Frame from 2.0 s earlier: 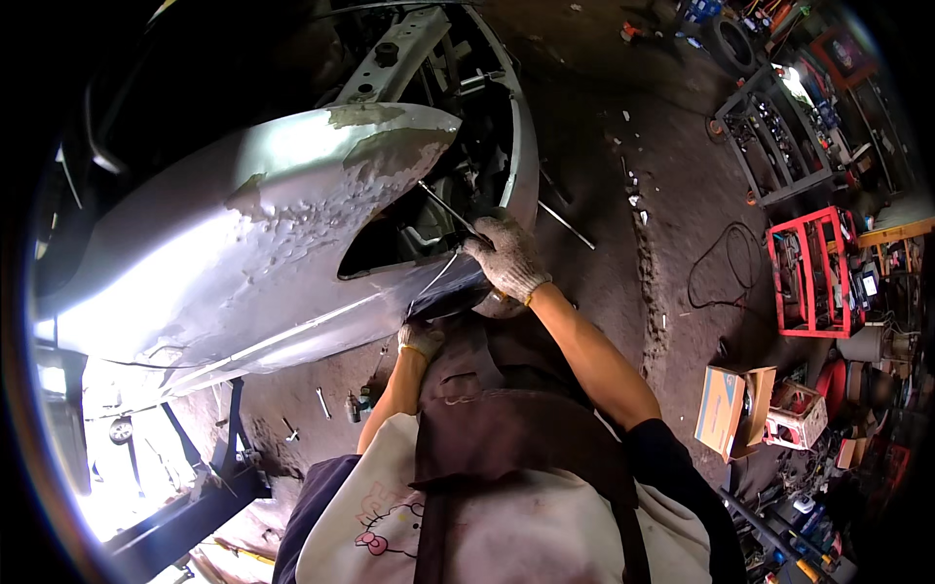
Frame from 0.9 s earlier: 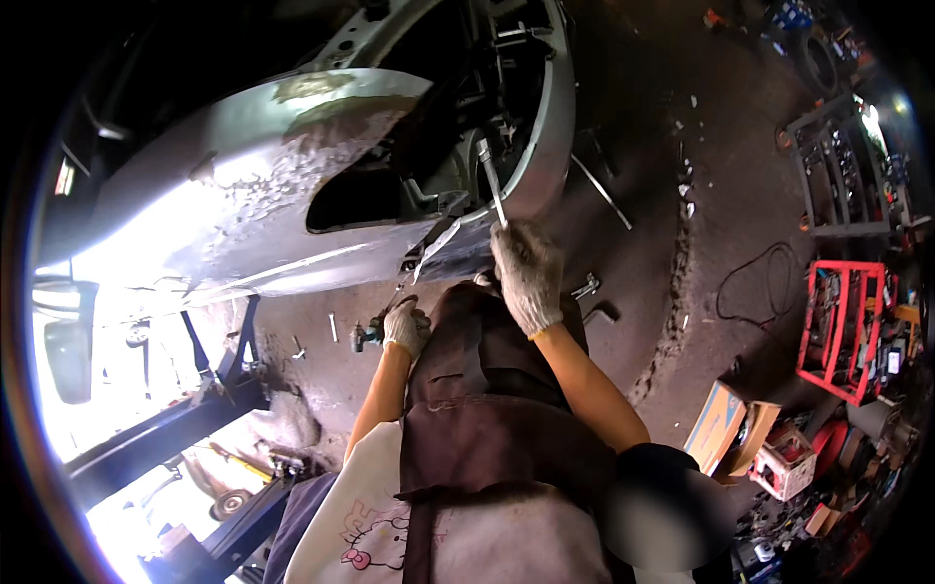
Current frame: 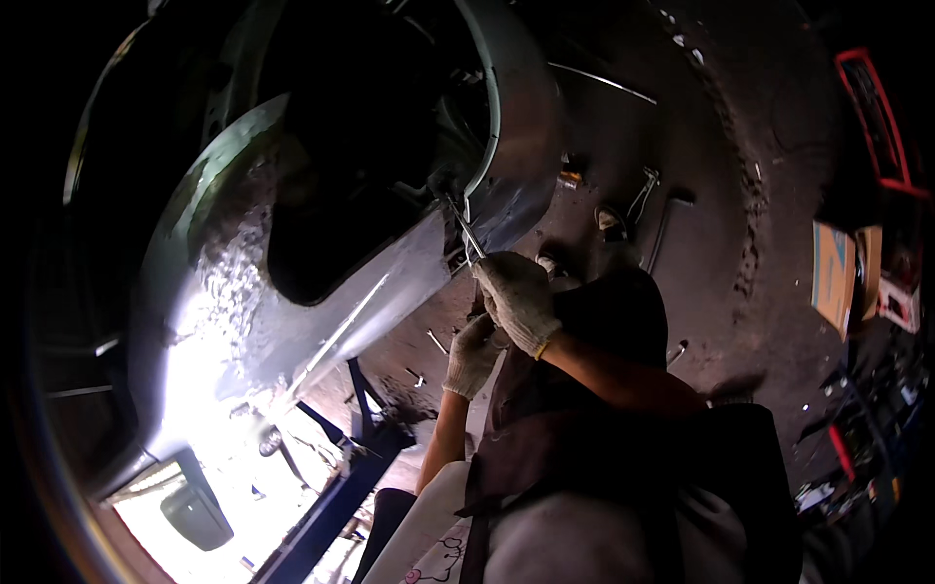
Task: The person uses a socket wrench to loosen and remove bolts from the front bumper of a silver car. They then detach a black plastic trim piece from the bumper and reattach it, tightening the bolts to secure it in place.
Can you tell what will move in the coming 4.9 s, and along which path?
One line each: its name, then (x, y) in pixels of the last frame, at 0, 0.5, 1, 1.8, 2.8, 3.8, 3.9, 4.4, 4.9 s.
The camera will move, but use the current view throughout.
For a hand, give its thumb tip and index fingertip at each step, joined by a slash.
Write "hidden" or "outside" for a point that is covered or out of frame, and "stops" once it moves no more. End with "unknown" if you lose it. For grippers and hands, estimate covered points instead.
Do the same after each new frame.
long chrome socket wrench: (476, 247) (477, 251) (467, 232) (466, 242) (478, 239) (455, 243) (453, 243) (462, 246) (478, 251)
left hand: (506, 333)/(501, 314) (485, 325)/(479, 318) (504, 314)/(503, 292) (521, 307)/(508, 282) (500, 332)/(492, 317) (376, 140)/(388, 124) (369, 147)/(379, 131) (393, 168)/(399, 154) (402, 183)/(407, 172)
right hand: (476, 264)/(480, 281) (488, 248)/(478, 265) (463, 252)/(471, 234) (446, 292)/(462, 223) (488, 261)/(485, 274) (460, 272)/(467, 268) (457, 276)/(463, 270) (467, 269)/(468, 258) (499, 264)/(484, 251)

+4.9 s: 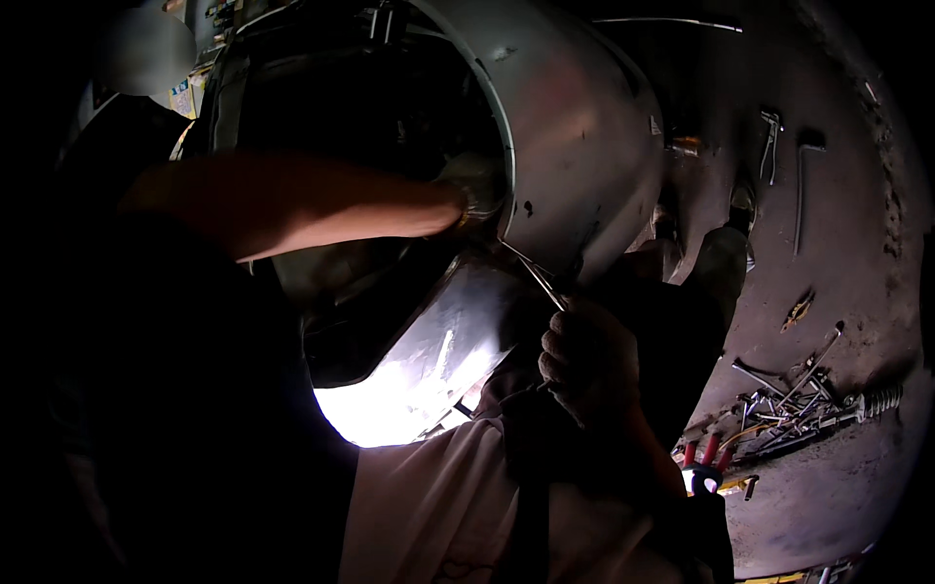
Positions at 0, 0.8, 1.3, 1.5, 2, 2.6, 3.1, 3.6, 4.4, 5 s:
long chrome socket wrench: (546, 288) (557, 309) (560, 316) (557, 316) (554, 308) (554, 311) (552, 307) (554, 292) stops
left hand: (482, 204)/(488, 189) (484, 199)/(488, 187) (473, 186)/(477, 177) (476, 184)/(479, 175) (481, 179)/(482, 172) (478, 183)/(477, 179) (486, 185)/(484, 182) (499, 192)/(497, 192) (498, 188)/(495, 180) (487, 194)/(486, 185)
right hand: (575, 299)/(555, 285) (558, 347)/(568, 282) (552, 364)/(580, 297) (566, 355)/(582, 301) (559, 338)/(575, 302) (561, 317)/(565, 318) (534, 327)/(537, 314) (568, 307)/(567, 302) (566, 314)/(556, 312) (557, 317)/(549, 315)

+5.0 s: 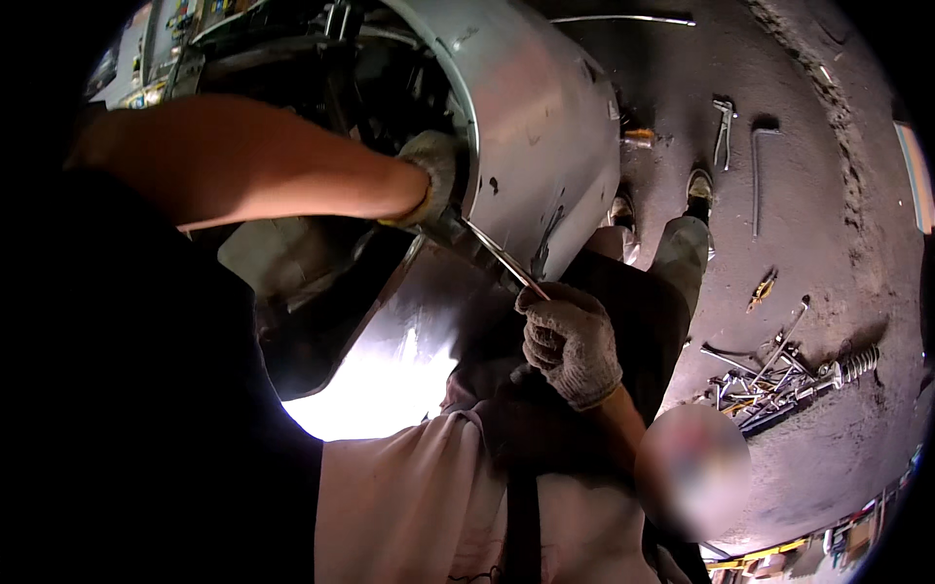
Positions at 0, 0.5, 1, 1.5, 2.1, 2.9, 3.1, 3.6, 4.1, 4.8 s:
long chrome socket wrench: (526, 279) (524, 280) (521, 277) (523, 281) (515, 285) (514, 276) (522, 278) (516, 277) (524, 284) (519, 248)
left hand: (441, 191)/(440, 183) (435, 189)/(434, 182) (424, 198)/(428, 188) (416, 205)/(424, 193) (435, 190)/(429, 179) (424, 181)/(423, 175) (431, 185)/(432, 179) (443, 184)/(446, 178) (432, 166)/(438, 159) (543, 364)/(537, 355)
right hand: (527, 305)/(518, 304) (526, 300)/(520, 302) (522, 300)/(516, 301) (526, 300)/(520, 305) (515, 306)/(509, 308) (530, 299)/(536, 295) (520, 297)/(518, 293) (528, 304)/(532, 296) (518, 287)/(517, 282) (531, 274)/(539, 263)

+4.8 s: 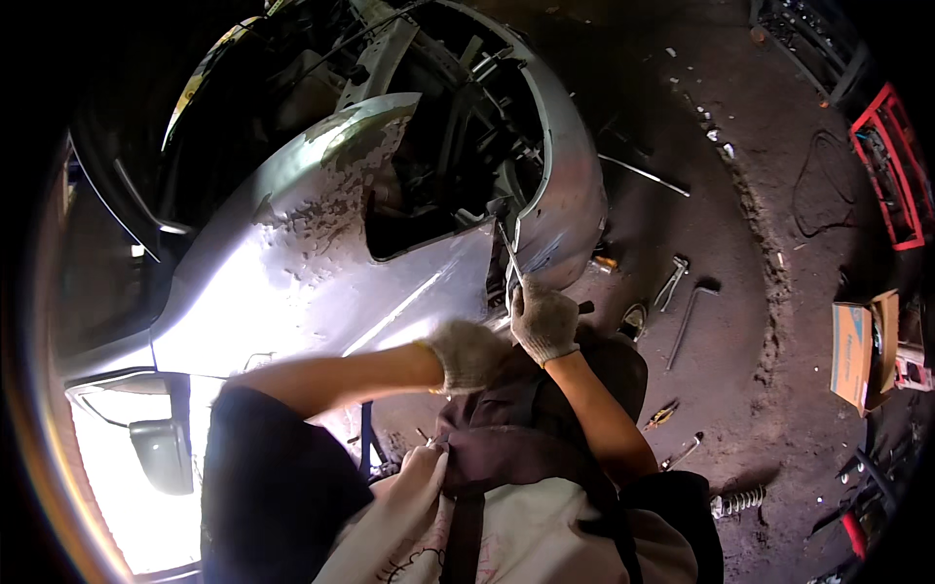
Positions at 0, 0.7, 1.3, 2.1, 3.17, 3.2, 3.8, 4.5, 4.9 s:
long chrome socket wrench: (517, 270) (526, 272) (517, 271) (516, 278) (533, 205) (527, 205) (514, 209) (551, 189) (622, 167)
silver front bumper: (573, 197) (587, 196) (569, 201) (569, 206) (576, 171) (577, 173) (561, 197) (564, 190) (587, 198)
left hand: (503, 350)/(496, 348) (589, 320)/(591, 312) (537, 339)/(532, 331) (548, 329)/(552, 326) (506, 299)/(521, 308) (503, 299)/(519, 307) (491, 309)/(507, 309) (497, 313)/(511, 315) (513, 313)/(526, 323)
right hand: (517, 290)/(525, 286) (526, 290)/(529, 283) (513, 289)/(509, 296) (511, 293)/(511, 298) (523, 229)/(534, 215) (520, 230)/(531, 216) (510, 235)/(524, 221) (547, 213)/(551, 222) (612, 183)/(611, 182)

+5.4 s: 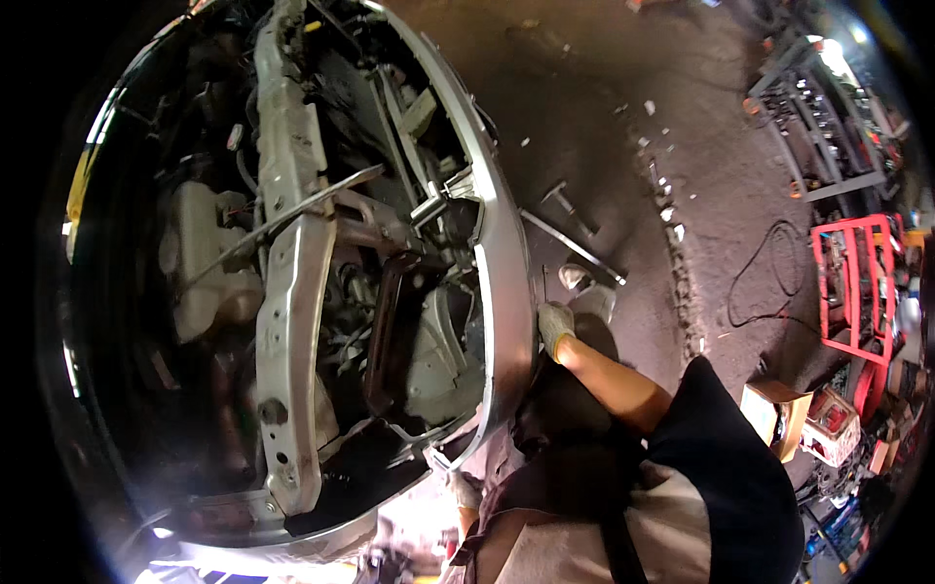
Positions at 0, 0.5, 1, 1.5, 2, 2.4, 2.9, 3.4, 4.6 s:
silver front bumper: (507, 333) (501, 319) (505, 286) (507, 281) (548, 292) (530, 298) (520, 309) stops
left hand: (449, 462)/(463, 472) (451, 268)/(446, 274) (444, 199)/(468, 229) (463, 225)/(468, 235) (496, 439)/(504, 417) (488, 406)/(481, 402) (458, 406)/(454, 399) (460, 397)/(454, 393) (459, 406)/(459, 400)
right hand: (541, 306)/(536, 308) (537, 308)/(530, 313) (538, 303)/(534, 312) (540, 307)/(536, 317) (549, 272)/(549, 282) (549, 259)/(552, 255) (569, 243)/(567, 231) (585, 233)/(581, 220) (588, 235)/(577, 222)

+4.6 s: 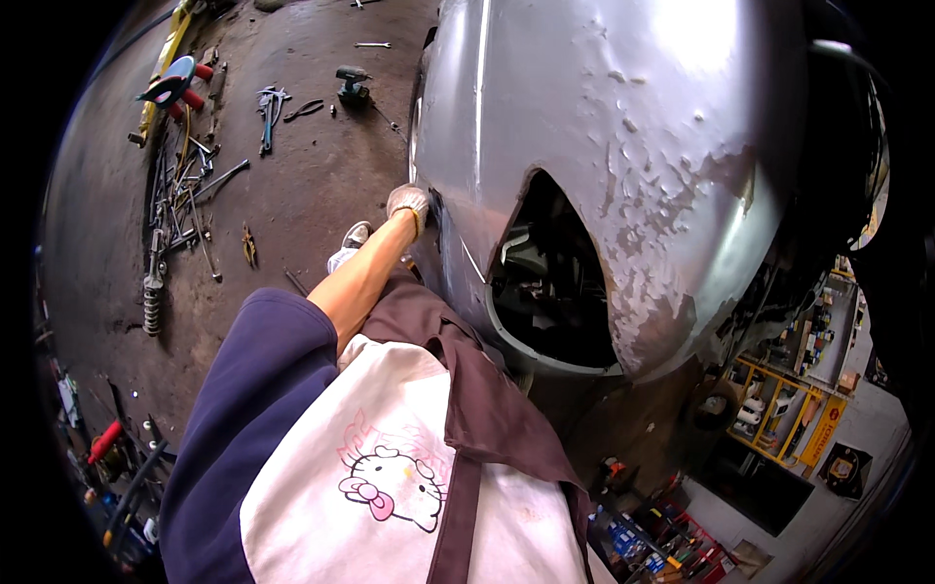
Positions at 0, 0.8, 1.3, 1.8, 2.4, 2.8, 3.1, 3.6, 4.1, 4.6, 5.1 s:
long chrome socket wrench: hidden hidden hidden hidden (515, 397) (454, 358) (400, 274) (446, 242) (447, 233) (454, 254) (443, 247)
silver front bumper: (482, 321) (459, 329) (455, 327) (440, 322) (465, 333) (484, 335) (479, 310) (482, 302) (470, 290) (459, 296) (466, 301)
left hand: (411, 205)/(414, 205) (404, 200)/(402, 199) (404, 206)/(400, 201) (393, 216)/(391, 207) (388, 188)/(410, 177) (405, 193)/(436, 200) (405, 180)/(434, 191) (442, 184)/(442, 200) (437, 183)/(436, 192) (421, 195)/(422, 193) (419, 197)/(421, 193)
right hand: (514, 393)/(520, 384) (478, 341)/(484, 323) (475, 347)/(489, 337) (479, 348)/(489, 338) (511, 392)/(506, 391) (426, 377)/(413, 366) (373, 283)/(376, 286) (431, 233)/(426, 237) (429, 218)/(424, 225) (422, 236)/(416, 247) (428, 240)/(424, 241)

